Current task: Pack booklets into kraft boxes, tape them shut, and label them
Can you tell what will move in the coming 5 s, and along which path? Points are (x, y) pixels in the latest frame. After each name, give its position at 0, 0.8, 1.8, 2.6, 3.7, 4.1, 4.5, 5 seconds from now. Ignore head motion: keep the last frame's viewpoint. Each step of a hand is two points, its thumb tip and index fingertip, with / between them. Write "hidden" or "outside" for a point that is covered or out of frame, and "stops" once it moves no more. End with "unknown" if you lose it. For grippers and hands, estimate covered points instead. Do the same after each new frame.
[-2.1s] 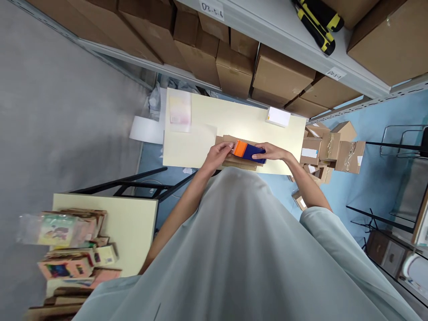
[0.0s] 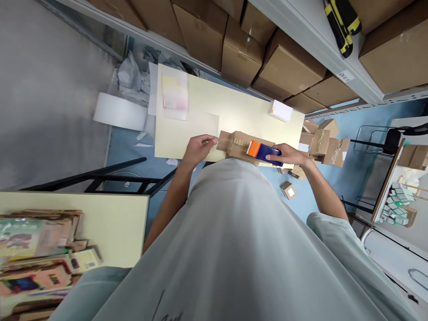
orange and blue tape dispenser: (264, 153) (264, 152) (275, 159) (297, 160) (297, 157) (312, 90) outside outside
left hand: (217, 140)/(218, 141) (234, 140)/(232, 140) (251, 155)/(252, 135) (254, 159)/(250, 134) (249, 156)/(250, 135) (250, 161)/(251, 135) stops
right hand: (264, 159)/(273, 160) (261, 156)/(269, 157) (268, 163)/(276, 165) (291, 164)/(296, 167) (286, 159)/(289, 157) (303, 97)/(310, 97) outside (290, 33)/(300, 14)

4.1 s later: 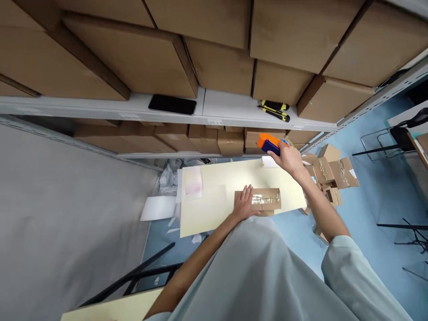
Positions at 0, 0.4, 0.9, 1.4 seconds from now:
orange and blue tape dispenser: (273, 145) (236, 104) (238, 101) hidden
left hand: (260, 210)/(254, 186) (256, 212)/(254, 185) (258, 210)/(252, 184) (262, 215)/(261, 193)
right hand: (270, 151)/(277, 147) (236, 111)/(243, 107) (244, 127)/(248, 115) (270, 206)/(265, 194)

